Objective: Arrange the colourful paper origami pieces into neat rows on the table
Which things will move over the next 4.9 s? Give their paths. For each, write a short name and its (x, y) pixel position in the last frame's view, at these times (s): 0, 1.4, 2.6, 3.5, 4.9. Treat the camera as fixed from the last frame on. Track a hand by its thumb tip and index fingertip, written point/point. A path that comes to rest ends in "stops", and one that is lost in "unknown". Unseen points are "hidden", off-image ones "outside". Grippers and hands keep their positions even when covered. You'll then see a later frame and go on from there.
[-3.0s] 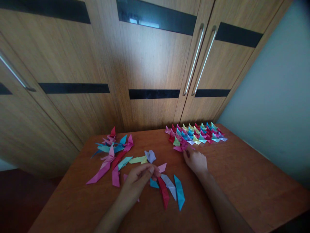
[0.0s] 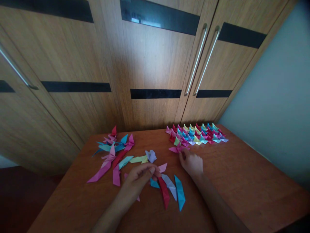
light pink origami crane: hidden (139, 171) (150, 165) (152, 170) (153, 169)
left hand: (155, 168)/(160, 173) (136, 165)/(136, 169) (148, 166)/(152, 168) (150, 171)/(152, 177) (146, 171)/(149, 179)
right hand: (182, 153)/(183, 154) (169, 160)/(168, 167) (154, 168)/(152, 170) (156, 170)/(154, 175) (170, 160)/(171, 166)

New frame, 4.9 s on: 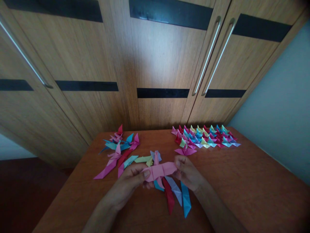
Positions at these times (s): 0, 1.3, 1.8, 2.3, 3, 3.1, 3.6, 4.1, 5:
light pink origami crane: (158, 171) (157, 170) (158, 163) (156, 160) (155, 159) (157, 160) (182, 149) (200, 149) (200, 150)
left hand: (151, 172)/(153, 181) (153, 170)/(154, 176) (146, 165)/(146, 173) (144, 162)/(145, 166) (148, 162)/(149, 169) (150, 163)/(151, 170) (150, 162)/(154, 166) (154, 165)/(158, 170) (150, 162)/(154, 168)
right hand: (176, 163)/(177, 169) (163, 168)/(162, 174) (173, 159)/(174, 163) (171, 156)/(171, 162) (165, 166)/(165, 168) (163, 167)/(163, 169) (188, 154)/(187, 155) (204, 153)/(204, 153) (206, 153)/(207, 152)

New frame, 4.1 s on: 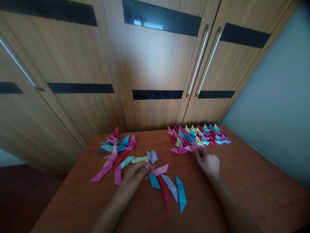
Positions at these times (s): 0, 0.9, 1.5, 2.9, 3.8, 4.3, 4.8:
lavender origami crane: (153, 156) (153, 156) (153, 156) (160, 160) (161, 165) (161, 164) (160, 162)
left hand: (150, 164)/(154, 169) (146, 162)/(150, 167) (142, 165)/(143, 160) (153, 160)/(154, 151) (157, 165)/(158, 169) (154, 167)/(154, 167) (152, 164)/(151, 169)
right hand: (198, 151)/(198, 151) (200, 151)/(200, 150) (167, 160)/(168, 166) (165, 161)/(162, 165) (170, 163)/(168, 164) (174, 159)/(175, 165) (176, 154)/(176, 160)

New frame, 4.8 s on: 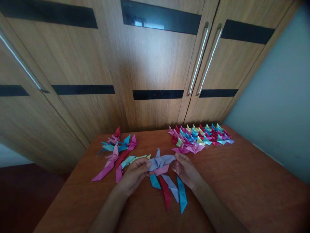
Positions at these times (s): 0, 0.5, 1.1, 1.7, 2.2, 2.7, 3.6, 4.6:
lavender origami crane: (160, 162) (158, 157) (162, 167) (164, 166) (163, 166) (163, 162) (162, 160) (212, 146)
left hand: (152, 164)/(150, 169) (155, 160)/(154, 167) (161, 167)/(161, 171) (157, 167)/(157, 169) (154, 166)/(154, 169) (156, 162)/(154, 168) (157, 161)/(157, 169) (157, 161)/(158, 168)
right hand: (176, 154)/(176, 159) (169, 161)/(168, 163) (167, 162)/(164, 166) (174, 160)/(170, 163) (176, 157)/(173, 161) (178, 153)/(176, 154) (166, 167)/(164, 165) (216, 151)/(216, 150)

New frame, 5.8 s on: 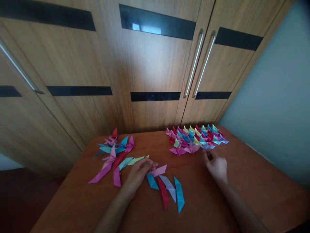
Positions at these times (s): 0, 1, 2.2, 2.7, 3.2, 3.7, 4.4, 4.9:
light pink origami crane: (111, 156) (111, 156) (113, 153) (113, 153) (113, 153) (111, 155) (115, 155) (124, 151)
right hand: (204, 152)/(204, 152) (216, 146)/(218, 146) (208, 150)/(210, 149) (207, 149)/(209, 150) (206, 149)/(209, 149) (193, 149)/(193, 150) (171, 161)/(171, 165) (170, 161)/(170, 165)

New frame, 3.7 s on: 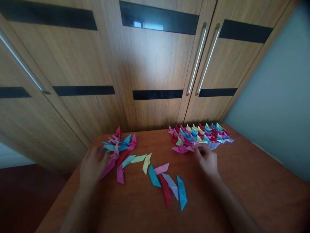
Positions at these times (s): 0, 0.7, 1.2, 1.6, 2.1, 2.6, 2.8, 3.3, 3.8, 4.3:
light pink origami crane: (115, 153) (118, 152) (127, 149) (159, 166) (161, 168) (159, 165) (158, 163) (159, 163) (160, 165) (160, 168)
left hand: (109, 150)/(105, 146) (119, 156)/(116, 153) (123, 155)/(124, 149) (156, 171)/(160, 160) (154, 162)/(158, 173) (154, 165)/(154, 170) (150, 162)/(151, 168) (149, 164)/(150, 169) (151, 164)/(153, 168) (156, 167)/(158, 166)
right hand: (196, 147)/(196, 148) (174, 159)/(173, 163) (173, 159)/(172, 163) (164, 160)/(163, 164) (166, 160)/(164, 163) (168, 159)/(168, 165) (170, 159)/(171, 166) (172, 160)/(173, 166) (171, 161)/(171, 165) (168, 166)/(169, 169)

